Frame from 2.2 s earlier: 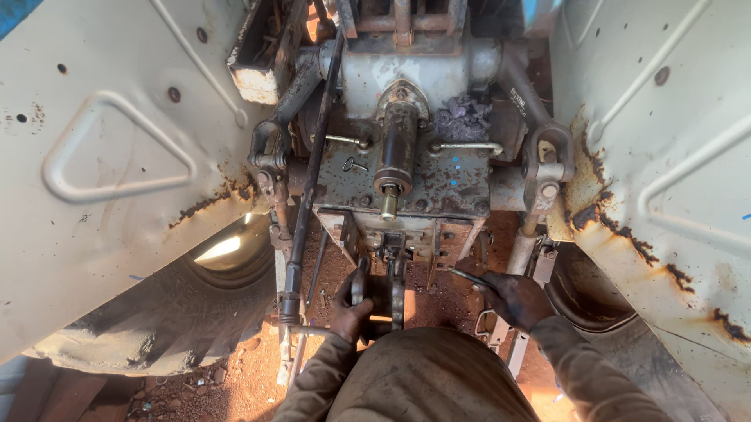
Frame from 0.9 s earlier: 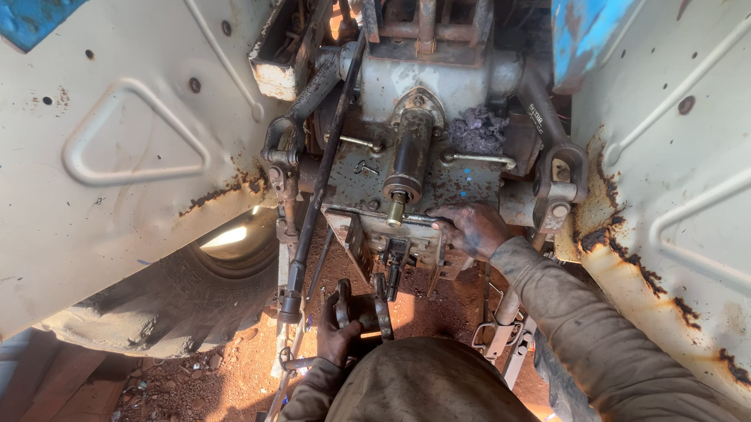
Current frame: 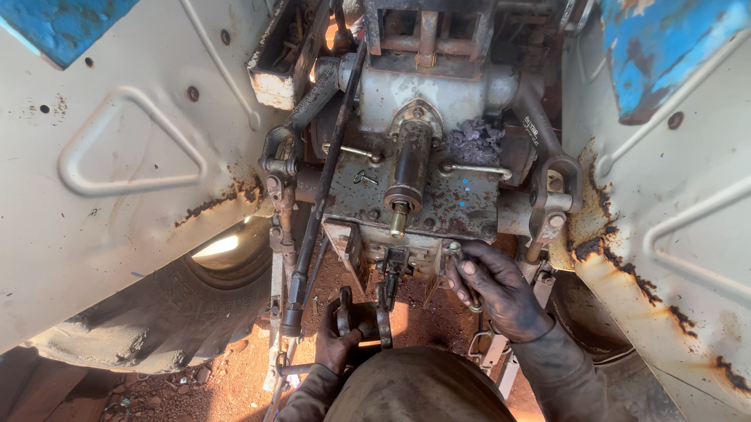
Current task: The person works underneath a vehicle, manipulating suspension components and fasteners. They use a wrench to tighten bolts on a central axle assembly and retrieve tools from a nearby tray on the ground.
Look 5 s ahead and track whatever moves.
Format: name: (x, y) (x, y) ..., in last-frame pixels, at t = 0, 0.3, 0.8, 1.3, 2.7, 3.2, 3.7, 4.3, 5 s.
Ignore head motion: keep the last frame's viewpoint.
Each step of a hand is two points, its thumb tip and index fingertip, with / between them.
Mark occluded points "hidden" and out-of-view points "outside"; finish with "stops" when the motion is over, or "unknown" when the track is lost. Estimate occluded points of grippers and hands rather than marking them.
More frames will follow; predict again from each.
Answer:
forked metal hitch bracket with holes: (364, 318) (364, 316) (361, 318) (361, 317) (445, 265) (472, 208) (453, 192) stops
L-shaped socket wrench: (465, 277) (487, 292) (501, 303) (470, 261) hidden hidden (471, 158) (507, 225) (425, 241)
brass-coloured threaded rod end: (399, 220) (399, 220) (399, 220) (399, 220) (399, 220) (399, 220) (399, 220) (399, 220) (388, 242)
left hand: (359, 332)/(346, 300) (362, 332)/(346, 300) (361, 327)/(345, 298) (357, 334)/(343, 299) (449, 266)/(409, 245) (424, 265)/(403, 251) (406, 254)/(384, 250) (397, 238)/(391, 251) (385, 242)/(390, 244)
right hand: (466, 266)/(448, 255) (506, 281)/(471, 265) (544, 282)/(492, 306) (474, 253)/(463, 256) (461, 279)/(469, 280) (466, 174)/(492, 176) (464, 161)/(492, 149) (515, 211)/(498, 212) (434, 251)/(422, 235)

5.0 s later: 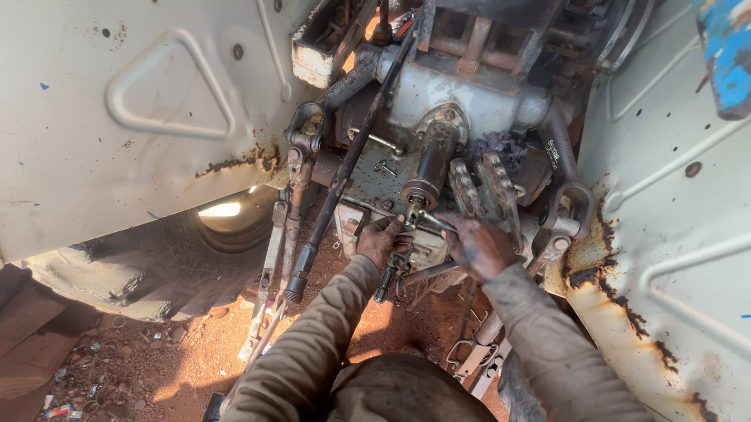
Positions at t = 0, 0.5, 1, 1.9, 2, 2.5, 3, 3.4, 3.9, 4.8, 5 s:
L-shaped socket wrench: (444, 224) (418, 203) (415, 198) (433, 219) (433, 231) (472, 265) (439, 213) (418, 195) (433, 208) (348, 254) (342, 314)
brass-coloured threaded rod end: (414, 215) (407, 209) (411, 203) (416, 206) (416, 206) (414, 204) (407, 204) (403, 202) (407, 204) (387, 222) (387, 222)
left hand: (400, 219)/(402, 223) (406, 213)/(408, 219) (413, 212)/(418, 219) (404, 201)/(423, 217) (413, 202)/(427, 218) (420, 206)/(410, 223) (405, 204)/(421, 221) (408, 211)/(413, 219) (413, 214)/(415, 219) (359, 246)/(367, 256) (351, 278)/(351, 291)
right hand: (451, 236)/(442, 218) (448, 197)/(446, 201) (424, 183)/(427, 183) (435, 215)/(437, 224) (441, 229)/(441, 237) (477, 269)/(477, 273) (448, 220)/(444, 210) (447, 187)/(440, 189) (452, 212)/(445, 209) (405, 203)/(408, 199) (406, 180)/(412, 170)

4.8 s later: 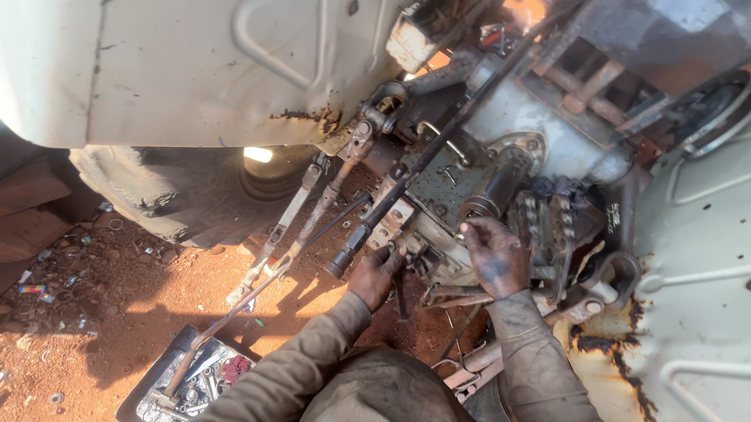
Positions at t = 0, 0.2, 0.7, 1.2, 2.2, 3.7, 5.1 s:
L-shaped socket wrench: (385, 256) (363, 312) (273, 331) (262, 335) (243, 343) hidden (418, 270)
small steel bolts: (447, 173) (447, 173) hidden hidden (470, 256) hidden hidden
left hand: (401, 253)/(402, 263) (385, 281)/(377, 293) (282, 327)/(275, 334) (242, 390)/(243, 409) (255, 345)/(249, 359) (257, 359)/(252, 373) (436, 255)/(435, 271)
right hand: (465, 228)/(467, 224) (469, 205)/(476, 197) (443, 183)/(447, 174) (440, 181)/(441, 174) (474, 261)/(475, 245) (471, 251)/(477, 253) (481, 261)/(492, 252)

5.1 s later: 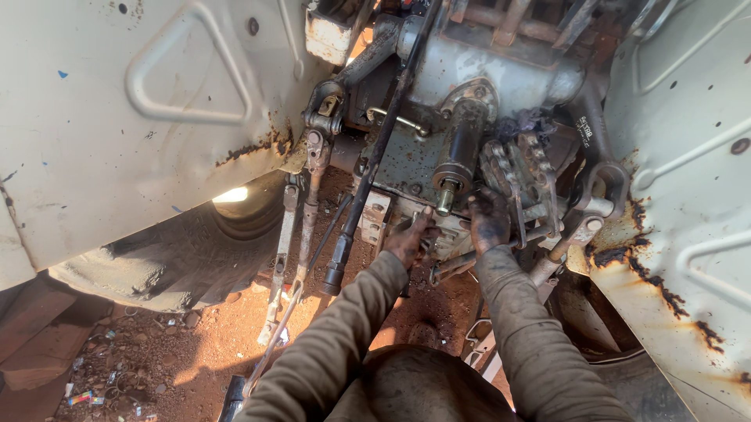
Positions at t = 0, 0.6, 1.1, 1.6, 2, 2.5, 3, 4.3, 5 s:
L-shaped socket wrench: (414, 234) (433, 250) (448, 243) (465, 223) (463, 184) (452, 178) (438, 163) (447, 157) (453, 155)
brass-coloured threaded rod end: (446, 199) (446, 199) (446, 199) (446, 199) (463, 210) (490, 201) (477, 183) hidden hidden
left hand: (424, 214)/(432, 229) (433, 197)/(445, 212) (436, 196)/(449, 211) (422, 200)/(446, 212) (453, 216)/(467, 217) (484, 210)/(486, 202) (465, 199)/(462, 188) (419, 191)/(413, 173) (414, 189)/(409, 176)
right hand: (472, 203)/(480, 191) (466, 244)/(462, 239) (441, 250)/(452, 240) (482, 227)/(481, 229) (461, 128)/(456, 141) (422, 132)/(427, 143) (408, 113)/(418, 123) (479, 113)/(468, 133) (497, 122)/(486, 137)

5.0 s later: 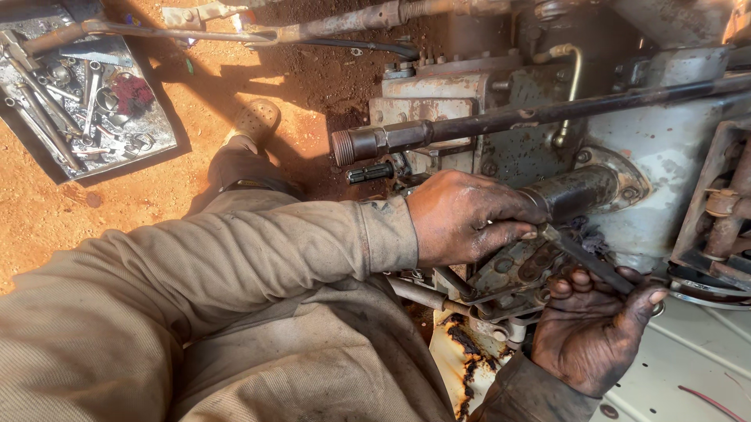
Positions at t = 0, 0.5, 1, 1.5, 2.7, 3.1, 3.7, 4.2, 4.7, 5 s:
L-shaped socket wrench: (593, 263) (535, 286) (515, 266) (521, 271) (545, 279) (507, 268) (524, 252) (534, 246) (548, 206) (517, 182)
brass-coloured threaded rod end: hidden hidden (519, 213) (524, 218) (537, 224) (542, 225) (583, 212) (699, 142) stops
left hand: (522, 238)/(535, 215) (514, 247)/(533, 237) (497, 207)/(486, 196) (503, 203)/(500, 224) (501, 204)/(502, 212) (505, 204)/(504, 209) (527, 194)/(521, 196) (522, 202)/(522, 194) (687, 62)/(692, 32) (598, 85)/(685, 43)
right hand: (664, 300)/(622, 278) (526, 316)/(540, 303) (516, 289)/(527, 279) (520, 292)/(530, 282) (550, 304)/(563, 295) (512, 300)/(515, 285) (514, 279)/(522, 264) (519, 273)/(532, 258) (541, 209)/(555, 205) (500, 190)/(502, 182)

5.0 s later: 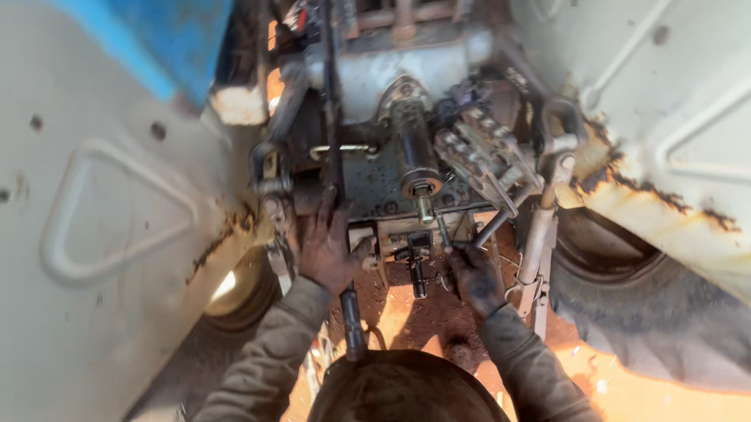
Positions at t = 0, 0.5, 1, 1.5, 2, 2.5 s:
L-shaped socket wrench: (445, 237) (381, 241) (363, 234) (347, 231) (340, 230) (349, 223)
left hand: (369, 238)/(347, 197) (374, 242)/(388, 217) (382, 220)/(394, 209) (390, 228)/(401, 216) (387, 232)/(401, 227) (369, 180)/(381, 194)
right hand: (449, 253)/(445, 247) (374, 264)/(378, 242) (363, 235)/(372, 227) (357, 230)/(364, 224) (359, 229)/(357, 221) (360, 222)/(354, 218)

